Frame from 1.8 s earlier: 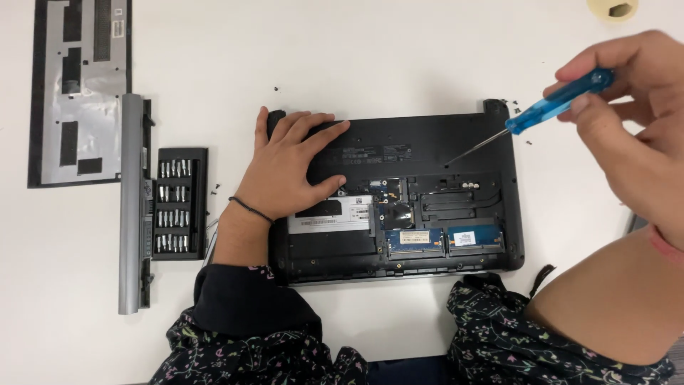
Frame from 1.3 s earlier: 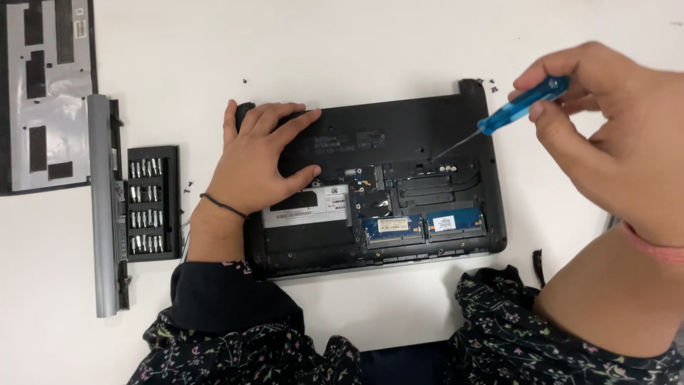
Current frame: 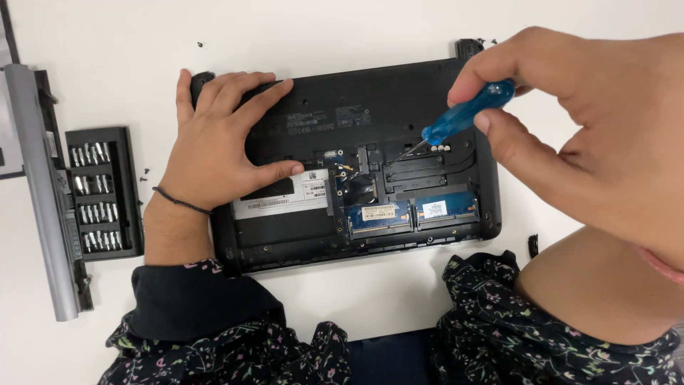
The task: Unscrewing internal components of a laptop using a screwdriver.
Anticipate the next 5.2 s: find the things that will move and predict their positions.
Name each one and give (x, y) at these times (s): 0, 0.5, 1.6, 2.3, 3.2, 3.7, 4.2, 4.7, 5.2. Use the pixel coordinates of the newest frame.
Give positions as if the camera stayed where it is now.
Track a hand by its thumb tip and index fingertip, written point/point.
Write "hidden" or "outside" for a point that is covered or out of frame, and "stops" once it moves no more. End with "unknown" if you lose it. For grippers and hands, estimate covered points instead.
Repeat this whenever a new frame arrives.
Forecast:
blue-handled screwdriver: (454, 122) (454, 123) (446, 127) (454, 122) (430, 134) (432, 145) (418, 122) (435, 126) (436, 140)
right hand: (485, 113)/(467, 89) (484, 112)/(467, 89) (474, 118)/(454, 94) (485, 115)/(468, 94) (437, 123)/(440, 103) (456, 142)/(431, 130) (422, 120)/(411, 87) (425, 135)/(453, 94) (417, 149)/(481, 141)

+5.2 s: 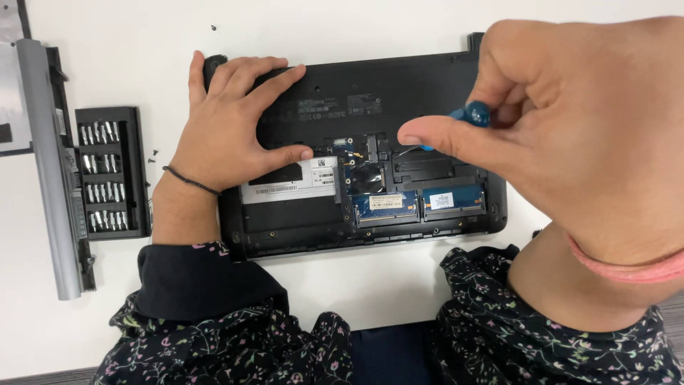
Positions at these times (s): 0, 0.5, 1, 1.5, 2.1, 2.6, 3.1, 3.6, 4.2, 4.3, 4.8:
blue-handled screwdriver: (450, 124) (448, 126) (432, 128) (432, 126) (432, 121) (420, 125) (417, 116) (375, 155) (398, 132) (394, 133) (435, 109)
right hand: (430, 133)/(495, 125) (443, 132)/(469, 95) (469, 97)/(439, 91) (450, 103)/(428, 91) (472, 114)/(436, 107) (447, 123)/(443, 135) (477, 23)/(491, 19) (445, 151)/(443, 155) (447, 77)/(428, 102) (445, 64)/(432, 81) (498, 29)/(520, 9)

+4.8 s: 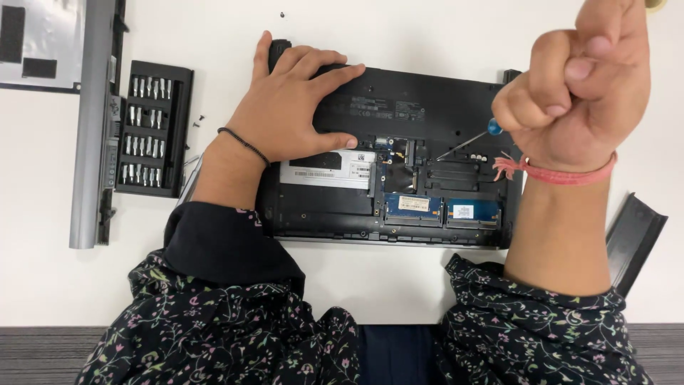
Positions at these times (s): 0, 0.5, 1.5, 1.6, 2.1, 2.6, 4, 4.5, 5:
blue-handled screwdriver: (497, 126) (490, 144) (481, 113) (466, 116) (474, 148) (458, 141) (474, 139) (469, 136) (487, 135)
right hand: (568, 71)/(594, 58) (529, 121)/(548, 98) (516, 67)/(480, 70) (494, 64)/(459, 60) (544, 119)/(535, 134) (493, 121)/(479, 115) (521, 123)/(480, 147) (505, 123)/(434, 125) (554, 101)/(497, 133)

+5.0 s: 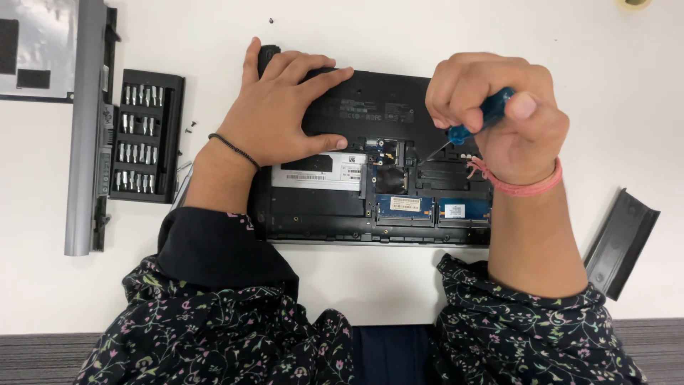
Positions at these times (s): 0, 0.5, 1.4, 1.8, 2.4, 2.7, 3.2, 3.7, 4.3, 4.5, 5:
blue-handled screwdriver: (464, 129) (469, 117) (464, 116) (462, 120) (458, 122) (456, 123) (455, 120) (457, 127) (468, 116) (461, 118) (459, 127)
right hand: (521, 94)/(475, 128) (521, 72)/(488, 67) (516, 71)/(495, 70) (513, 73)/(489, 73) (507, 81)/(478, 85) (508, 84)/(474, 87) (503, 85)/(469, 100) (511, 86)/(484, 120) (530, 88)/(481, 91) (512, 86)/(476, 84) (517, 104)/(463, 116)

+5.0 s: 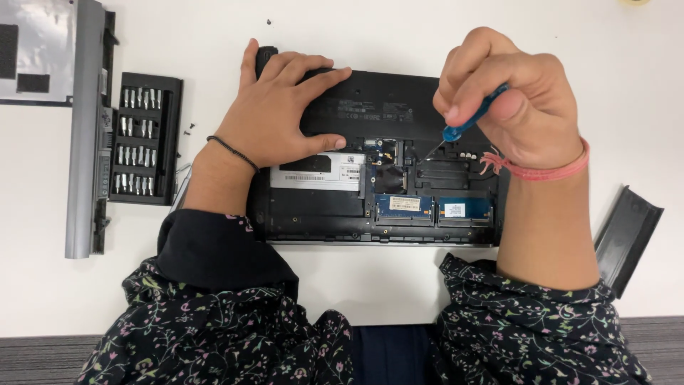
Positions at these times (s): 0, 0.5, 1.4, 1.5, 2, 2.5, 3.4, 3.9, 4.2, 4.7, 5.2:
blue-handled screwdriver: (458, 127) (456, 117) (451, 134) (450, 132) (445, 132) (449, 122) (452, 116) (459, 118) (459, 126) (469, 123) (467, 117)
right hand: (516, 103)/(462, 116) (474, 109)/(452, 59) (465, 132)/(476, 96) (457, 131)/(473, 93) (445, 121)/(452, 93) (451, 100)/(455, 87) (475, 89)/(451, 85) (481, 81)/(460, 92) (483, 99)/(470, 117) (492, 84)/(467, 118) (497, 63)/(467, 87)

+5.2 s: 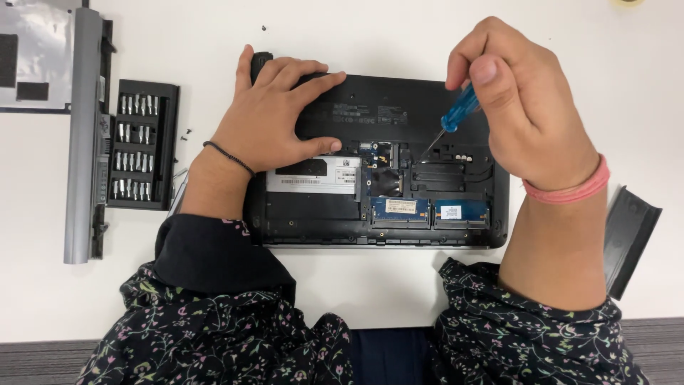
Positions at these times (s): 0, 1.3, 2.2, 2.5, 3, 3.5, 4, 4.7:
blue-handled screwdriver: (456, 114) (450, 112) (438, 116) (440, 113) (435, 112) (437, 111) (434, 113) (444, 107)
right hand: (483, 59)/(457, 84) (449, 85)/(441, 64) (438, 91)/(445, 78) (438, 115)/(440, 90) (437, 115)/(429, 81) (419, 114)/(434, 88) (411, 116)/(432, 97) (441, 105)/(451, 73)

